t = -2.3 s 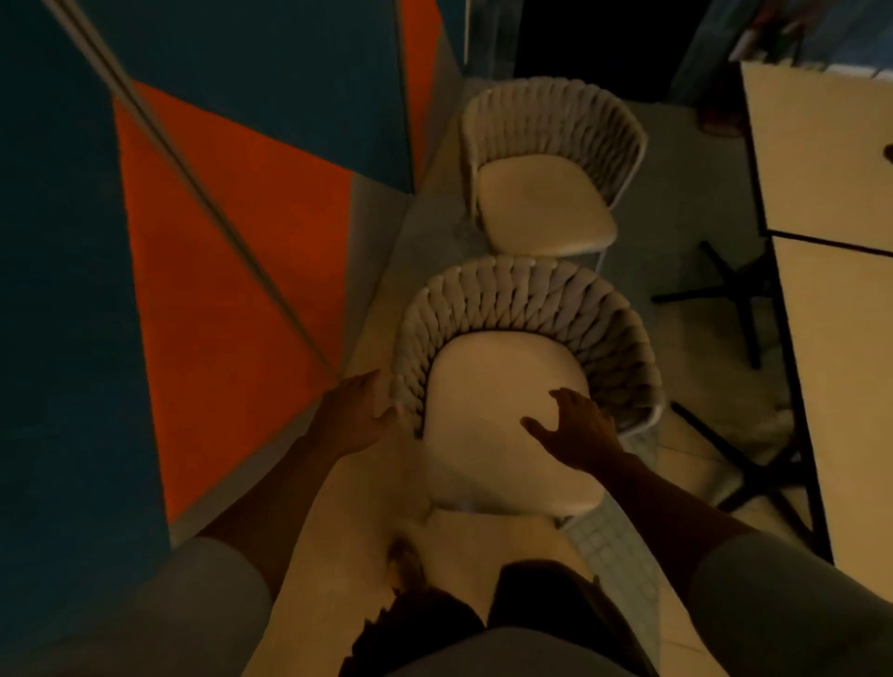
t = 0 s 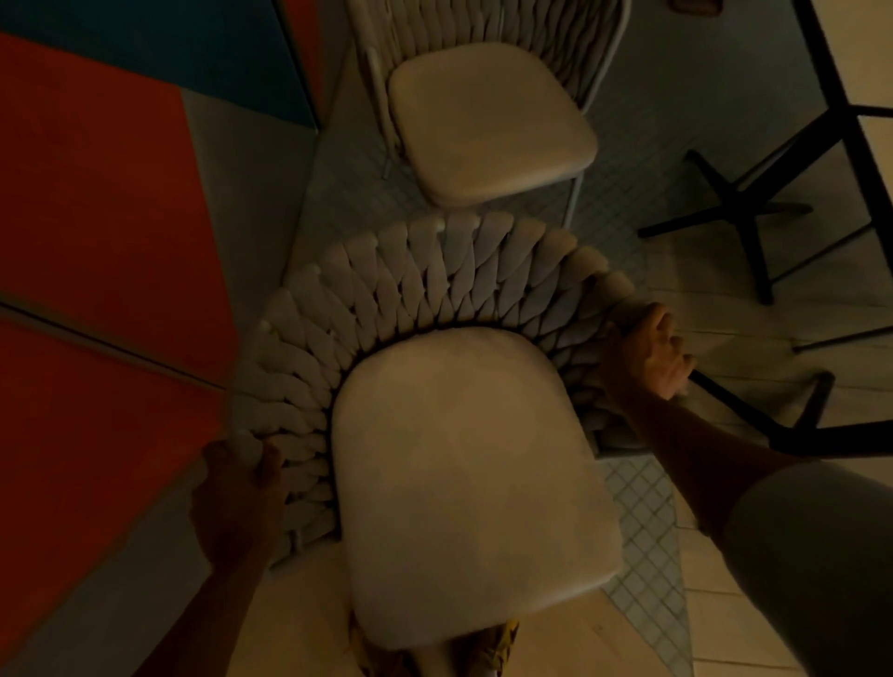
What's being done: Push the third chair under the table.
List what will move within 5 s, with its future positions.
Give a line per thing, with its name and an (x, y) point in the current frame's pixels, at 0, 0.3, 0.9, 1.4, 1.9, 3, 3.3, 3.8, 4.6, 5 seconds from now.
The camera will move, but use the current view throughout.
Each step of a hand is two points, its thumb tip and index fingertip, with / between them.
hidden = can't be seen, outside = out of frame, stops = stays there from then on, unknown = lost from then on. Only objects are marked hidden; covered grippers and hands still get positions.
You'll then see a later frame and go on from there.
beige woven-back chair: (446, 426) (427, 438) (363, 417) (370, 398) (344, 391) (373, 408) (376, 409) (383, 362) (402, 352) (387, 344)
left hand: (275, 448)/(234, 455) (253, 486)/(206, 496) (229, 519)/(186, 542) (236, 508)/(193, 530) (134, 314)/(83, 315) (223, 326)/(206, 301) (218, 337)/(197, 310) (214, 379)/(178, 364) (242, 390)/(230, 392) (201, 277)/(231, 233)
right hand: (619, 330)/(650, 321) (587, 326)/(615, 320) (497, 265)/(520, 249) (461, 287)/(489, 245) (168, 478)/(223, 433) (168, 507)/(192, 439) (172, 543)/(193, 460) (270, 562)/(264, 476) (236, 490)/(289, 473) (186, 362)/(273, 391)

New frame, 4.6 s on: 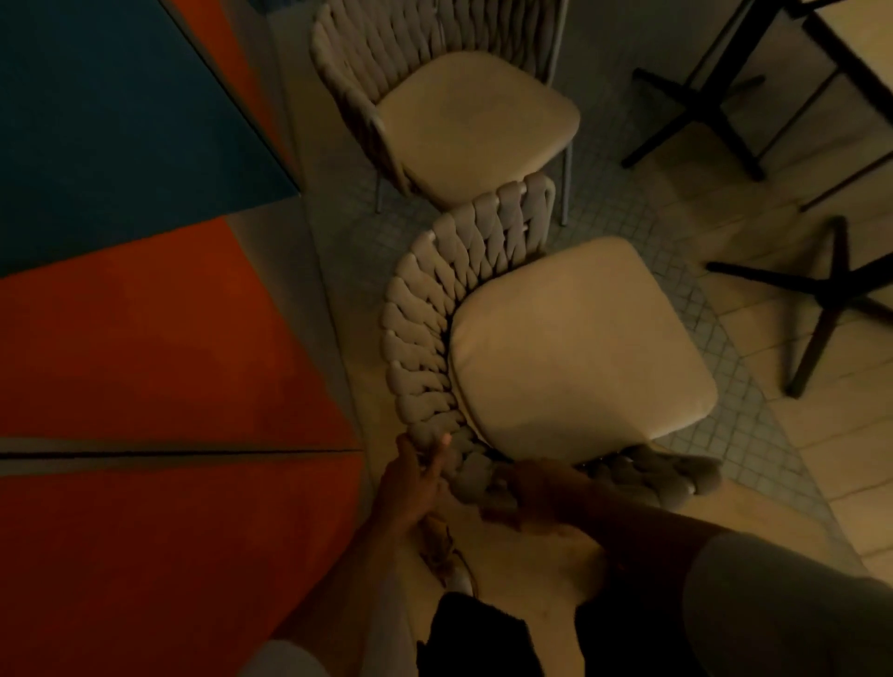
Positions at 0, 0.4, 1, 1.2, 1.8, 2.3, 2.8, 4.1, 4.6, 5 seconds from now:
beige woven-back chair: (544, 356) (537, 356) (546, 356) (550, 353) (547, 346) (578, 304) (590, 295) (669, 261) (693, 256) (720, 247)
left hand: (451, 436)/(427, 443) (384, 365)/(378, 322) (377, 351)/(436, 351) (380, 349)/(438, 351) (386, 338)/(437, 345) (433, 300)/(467, 304) (446, 280)/(474, 291) (546, 238)/(571, 251) (572, 232)/(602, 244) (600, 224)/(626, 235)
right hand: (484, 510)/(501, 484) (409, 433)/(461, 428) (409, 455)/(454, 446) (414, 459)/(457, 444) (419, 447)/(460, 439) (483, 395)/(515, 397) (498, 381)/(529, 382) (582, 332)/(610, 338) (608, 322)/(635, 331) (642, 309)/(668, 319)

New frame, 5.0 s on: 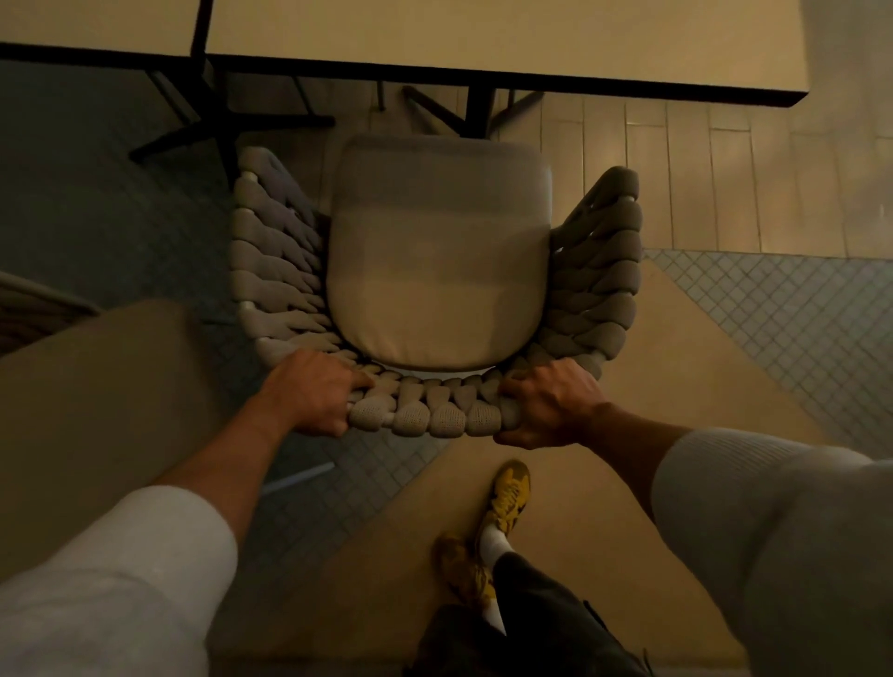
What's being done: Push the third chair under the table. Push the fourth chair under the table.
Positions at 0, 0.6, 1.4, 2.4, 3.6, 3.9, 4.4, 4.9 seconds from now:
beige woven-back chair: (437, 286) (433, 229) (413, 203) (187, 236) stops
left hand: (358, 417)/(380, 379) (359, 345)/(382, 318) (344, 308)/(365, 288) (305, 384)/(217, 277) outside outside outside outside
right hand: (489, 433)/(499, 391) (482, 353)/(497, 329) (466, 312)/(489, 294) (390, 342)/(375, 218) outside outside outside outside

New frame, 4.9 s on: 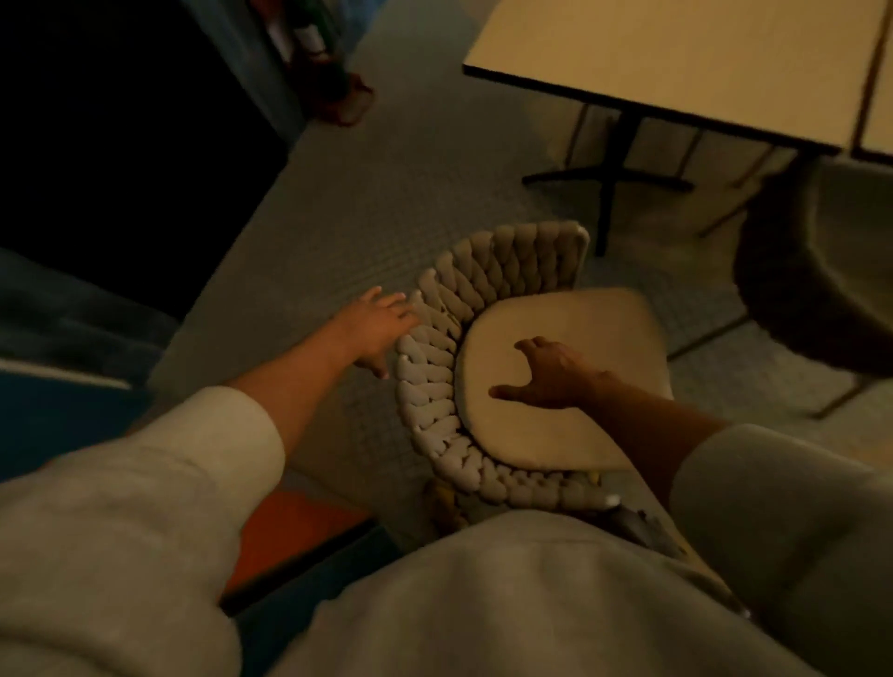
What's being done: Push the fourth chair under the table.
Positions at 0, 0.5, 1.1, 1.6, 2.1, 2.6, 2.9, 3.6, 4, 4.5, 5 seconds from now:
beige woven-back chair: (530, 370) (530, 370) (522, 374) (529, 377) (534, 382) (515, 368) (511, 363) (515, 369) (512, 367) (515, 368) (528, 357)
left hand: (387, 379)/(419, 313) (418, 351)/(470, 313) (399, 307)/(448, 295) (382, 319)/(439, 316) (393, 327)/(443, 324) (373, 332)/(426, 323) (373, 332)/(416, 324) (452, 254)/(443, 238) (448, 255)/(434, 243) (437, 274)/(419, 259) (438, 296)/(412, 286)
right hand: (489, 391)/(518, 340) (484, 394)/(530, 375) (454, 376)/(489, 398) (399, 352)/(427, 387) (419, 378)/(424, 415) (417, 392)/(421, 417) (441, 409)/(442, 417) (492, 464)/(485, 496) (497, 467)/(487, 495) (541, 471)/(536, 504) (606, 454)/(612, 487)

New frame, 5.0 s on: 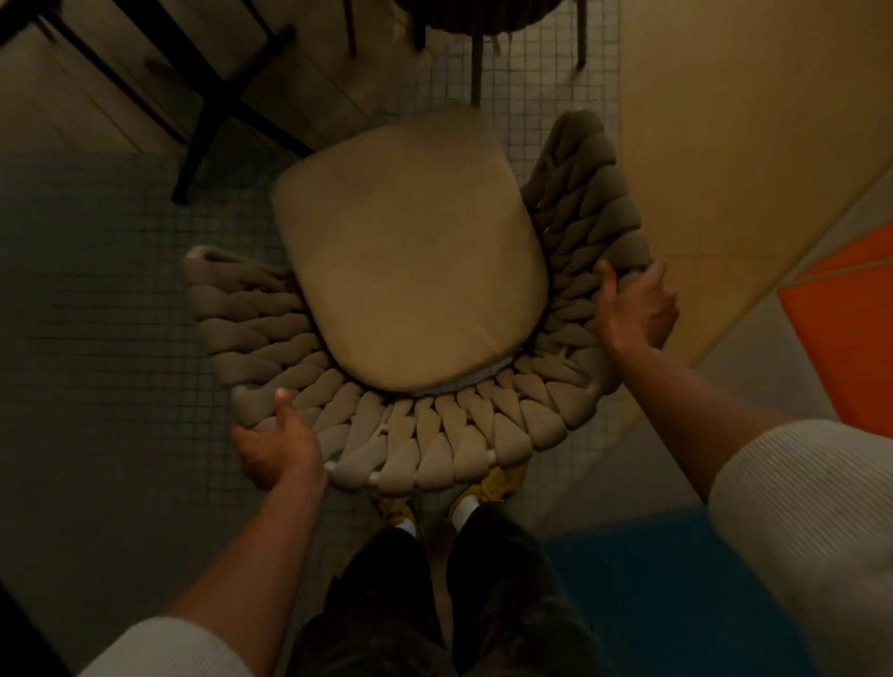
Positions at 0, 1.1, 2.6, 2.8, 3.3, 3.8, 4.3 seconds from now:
beige woven-back chair: (419, 300) (431, 257) (445, 229) (446, 227) (417, 209) (361, 184) (323, 164)
left hand: (279, 390)/(242, 423) (329, 366)/(303, 414) (521, 396)/(483, 369) (518, 395)/(481, 370) (492, 366)/(456, 349) (433, 323)/(400, 304) (390, 297)/(362, 286)
right hand: (609, 259)/(645, 273) (603, 158)/(635, 169) (598, 321)/(590, 281) (600, 316)/(582, 279) (568, 291)/(560, 248) (499, 258)/(499, 218) (453, 231)/(460, 192)

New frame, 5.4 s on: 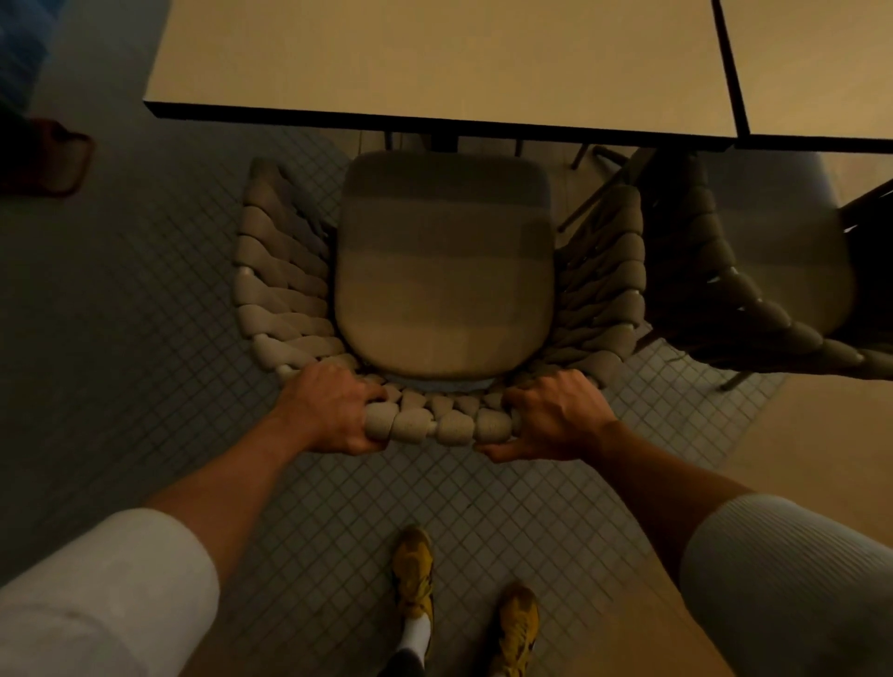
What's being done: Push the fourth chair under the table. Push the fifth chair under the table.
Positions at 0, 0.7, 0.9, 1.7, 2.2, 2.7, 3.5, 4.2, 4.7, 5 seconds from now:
beige woven-back chair: (774, 265) (774, 265) (774, 265) (774, 265) (774, 265) (774, 265) (774, 265) (785, 282) stops
beige woven-back chair: (444, 296) (437, 257) (436, 258) (427, 260) stops
left hand: (394, 434)/(389, 394) (387, 364)/(375, 336) (386, 366)/(380, 333) (504, 477)/(484, 357) (825, 526)/(701, 399) outside/(807, 322) (867, 244)/(779, 246) (757, 271)/(701, 262) (741, 289)/(690, 270) (737, 294)/(681, 271)
right hand: (480, 446)/(518, 412) (472, 371)/(506, 345) (473, 374)/(508, 347) (633, 504)/(666, 397) outside outside outside outside outside outside

